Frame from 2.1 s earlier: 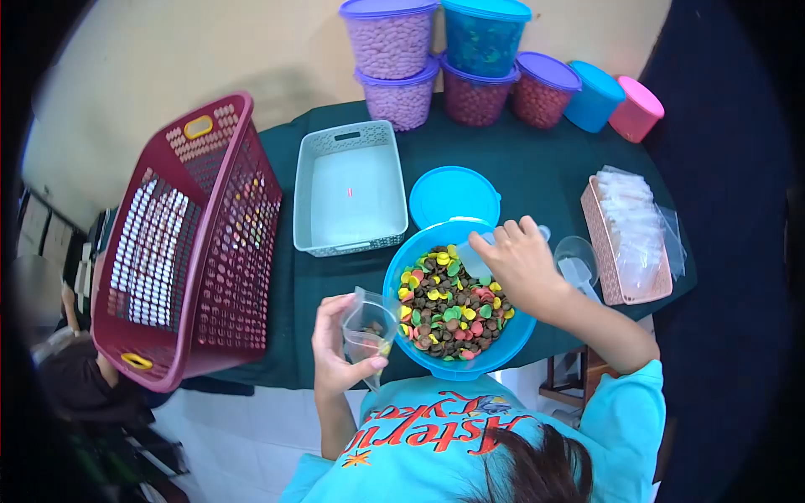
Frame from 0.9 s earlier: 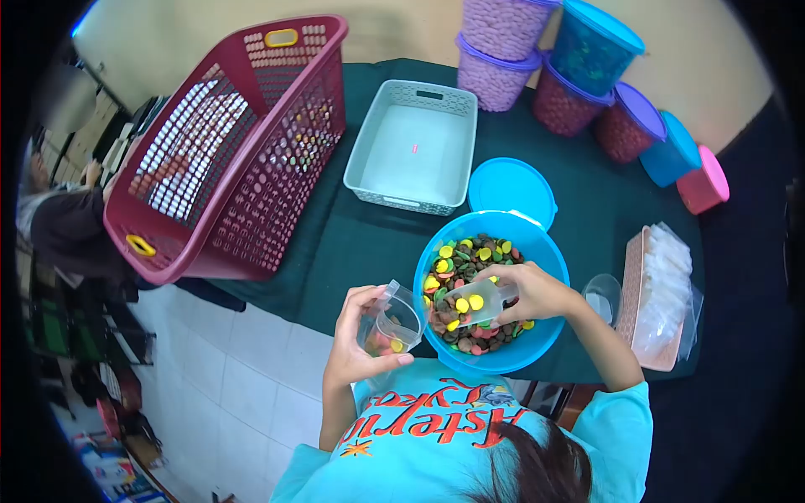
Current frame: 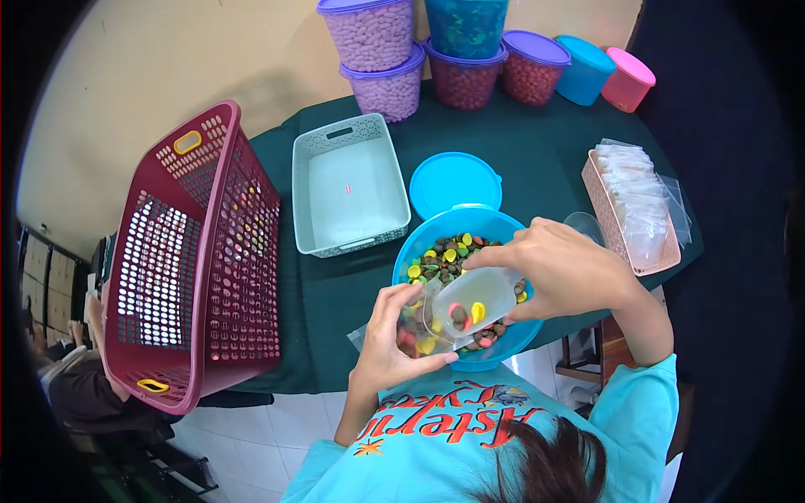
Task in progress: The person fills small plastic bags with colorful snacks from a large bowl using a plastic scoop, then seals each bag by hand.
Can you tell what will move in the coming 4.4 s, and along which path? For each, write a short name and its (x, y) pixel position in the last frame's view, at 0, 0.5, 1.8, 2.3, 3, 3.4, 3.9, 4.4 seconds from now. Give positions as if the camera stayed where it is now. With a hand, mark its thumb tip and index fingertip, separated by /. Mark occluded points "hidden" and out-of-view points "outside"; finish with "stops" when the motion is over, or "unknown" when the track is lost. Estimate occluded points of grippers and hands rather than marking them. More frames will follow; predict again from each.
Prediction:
translucent plastic scoop: (484, 297) (500, 250) (489, 269) stops
clear zip bag: (413, 324) (407, 333) (448, 310) (466, 310) (458, 339) (458, 353) (462, 363) (470, 371)
left hand: (454, 358)/(420, 285) (447, 354)/(393, 296) (447, 327)/(441, 290) (436, 301)/(439, 272) (412, 327)/(419, 321) (427, 340)/(431, 336) (441, 340)/(443, 333) (463, 343)/(463, 341)
right hand: (520, 307)/(483, 266) (527, 274)/(491, 225) (491, 298)/(473, 267) (502, 263)/(484, 264) (462, 293)/(463, 297) (459, 317)/(453, 317) (464, 334)/(461, 331) (473, 341)/(471, 338)

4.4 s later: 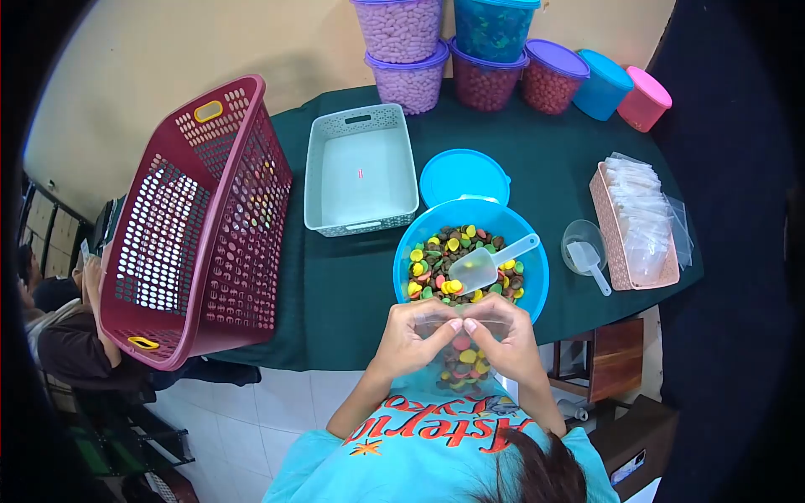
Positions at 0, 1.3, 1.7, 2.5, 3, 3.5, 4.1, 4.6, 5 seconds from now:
clear zip bag: (462, 352) (478, 360) (408, 429) (299, 468) (191, 392) (198, 298) (198, 298) hidden hidden
left hand: (458, 324)/(458, 322) (450, 367)/(447, 365) (365, 453)/(365, 463) (295, 492)/(288, 480) (179, 431)/(178, 412) (206, 395)/(223, 373) (251, 394)/(265, 396) (314, 444)/(322, 446) outside
right hand: (467, 322)/(466, 320) (494, 328)/(501, 326) (396, 420)/(408, 416) (288, 476)/(278, 459) (222, 435)/(217, 424) (186, 342)/(184, 331) (248, 395)/(254, 383) (314, 457)/(321, 446) outside/(432, 500)

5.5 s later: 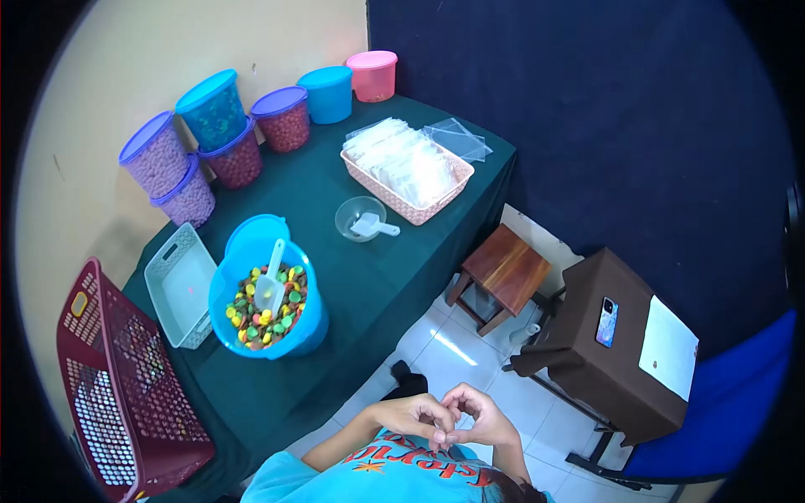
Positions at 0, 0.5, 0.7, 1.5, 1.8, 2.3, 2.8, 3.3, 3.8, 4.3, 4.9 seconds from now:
clear zip bag: hidden hidden hidden hidden (406, 141) (330, 236) (213, 333) (198, 333) (231, 319) (241, 305) (254, 310)
left hand: (442, 437)/(445, 442) (458, 288)/(464, 299) (444, 256)/(453, 266) (380, 204)/(382, 203) (381, 224)/(380, 220) (339, 233)/(313, 224) (226, 322)/(217, 301) (195, 325)/(206, 299) (186, 346)/(180, 338) (216, 349)/(228, 353) (284, 287)/(277, 304)
right hand: (442, 442)/(442, 405) (459, 289)/(457, 273) (447, 256)/(443, 248) (413, 187)/(405, 182) (413, 128)/(411, 127) (369, 228)/(355, 219) (269, 323)/(250, 316) (249, 341)/(222, 332) (263, 302)/(261, 295) (271, 266)/(278, 259) (271, 278)/(279, 269)

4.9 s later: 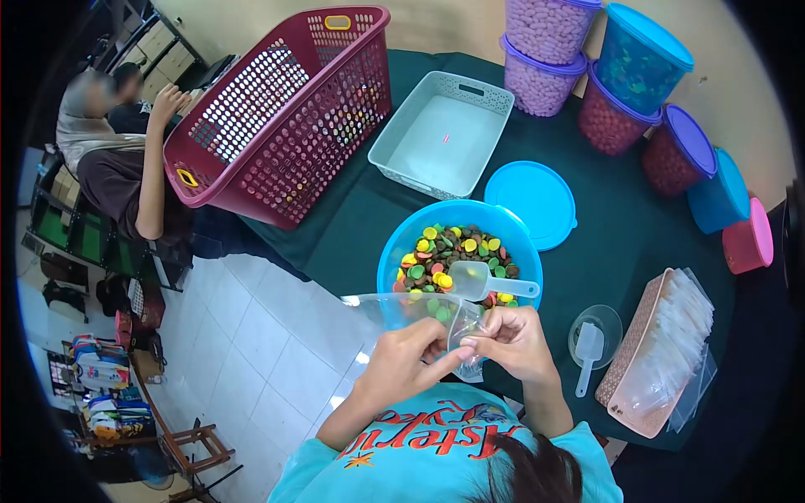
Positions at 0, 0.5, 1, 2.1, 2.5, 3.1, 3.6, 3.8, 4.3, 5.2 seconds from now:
translucent plastic scoop: (482, 282) (482, 282) (482, 282) (482, 282) (482, 282) (476, 280) (476, 289) (516, 269) (501, 255) (443, 282)
clear zip bag: (421, 324) (386, 286) (387, 253) (401, 283) (389, 312) (365, 316) (345, 277) (340, 267) (348, 246) (324, 315)
left hand: (464, 354)/(440, 347) (423, 309)/(409, 320) (404, 296)/(394, 288) (411, 334)/(390, 258) (447, 350)/(430, 281) (379, 346)/(372, 279) (336, 306)/(369, 260) (327, 296)/(367, 251) (329, 265)/(381, 229) (315, 327)/(338, 282)
right hand: (468, 341)/(485, 344) (455, 316)/(458, 313) (447, 298)/(451, 293) (463, 308)/(464, 305) (442, 335)/(444, 326) (472, 298)/(488, 267) (486, 310)/(491, 283) (511, 301)/(519, 267) (500, 272)/(512, 243) (454, 288)/(441, 264)

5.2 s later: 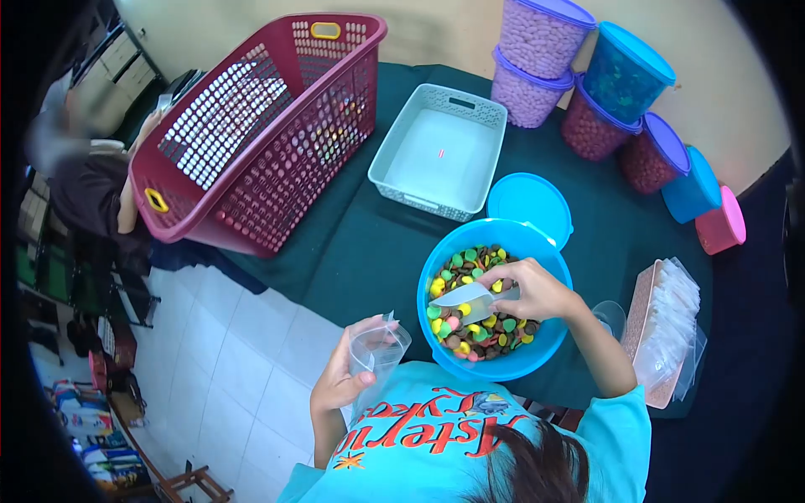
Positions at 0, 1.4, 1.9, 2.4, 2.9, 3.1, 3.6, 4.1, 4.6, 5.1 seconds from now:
translucent plastic scoop: (470, 302) (478, 311) (535, 292) (476, 261) (510, 263) (514, 272) (523, 290) (514, 328) (485, 329) (505, 307)
clear zip bag: (375, 360) (411, 324) (411, 309) (409, 355) (418, 385) (422, 382) (406, 354) (380, 321) (376, 312) (423, 335)
left hand: (374, 376)/(378, 319) (435, 370)/(431, 289) (423, 353)/(424, 269) (402, 398)/(420, 319) (424, 422)/(419, 342) (430, 422)/(423, 345) (402, 388)/(409, 313) (365, 351)/(397, 283) (355, 341)/(397, 278) (441, 373)/(423, 304)
right hand: (497, 307)/(481, 286) (498, 307)/(510, 300) (558, 309)/(567, 286) (495, 266)/(474, 251) (529, 264)/(514, 245) (536, 267)/(517, 247) (548, 294)/(536, 280) (537, 324)/(526, 309) (508, 328)/(499, 316) (532, 291)/(519, 288)

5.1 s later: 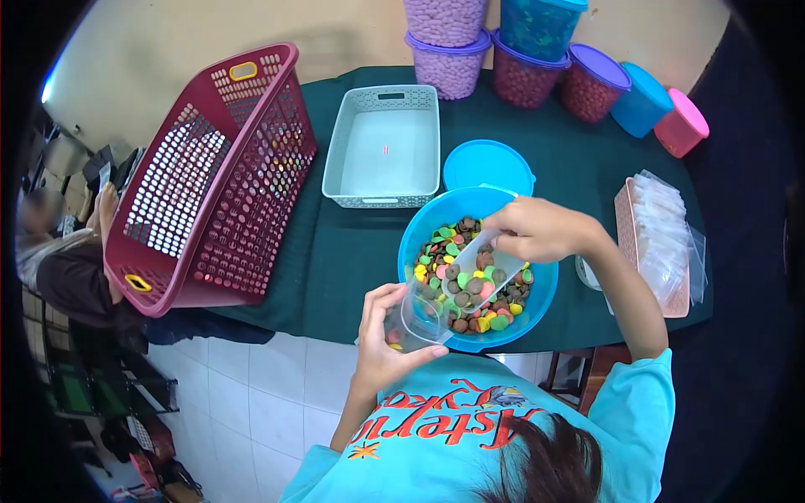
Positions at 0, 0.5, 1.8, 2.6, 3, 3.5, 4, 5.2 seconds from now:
translucent plastic scoop: (484, 269) (474, 255) (477, 283) (486, 178) (468, 257) (487, 258) stops
clear zip bag: (415, 322) (440, 336) (388, 287) (426, 284) (461, 328) (469, 334) (433, 353) (358, 433)
left hand: (446, 352)/(405, 292) (487, 341)/(429, 295) (329, 242)/(399, 231) (376, 242)/(437, 234) (409, 298)/(460, 273) (428, 320)/(439, 288) (413, 315)/(422, 308) (340, 419)/(341, 416)
right hand: (504, 244)/(492, 246) (490, 303)/(493, 293) (494, 260)/(490, 255) (484, 146)/(486, 141) (481, 222)/(473, 216) (497, 279)/(480, 271) (462, 296)/(455, 303) (354, 416)/(369, 412)

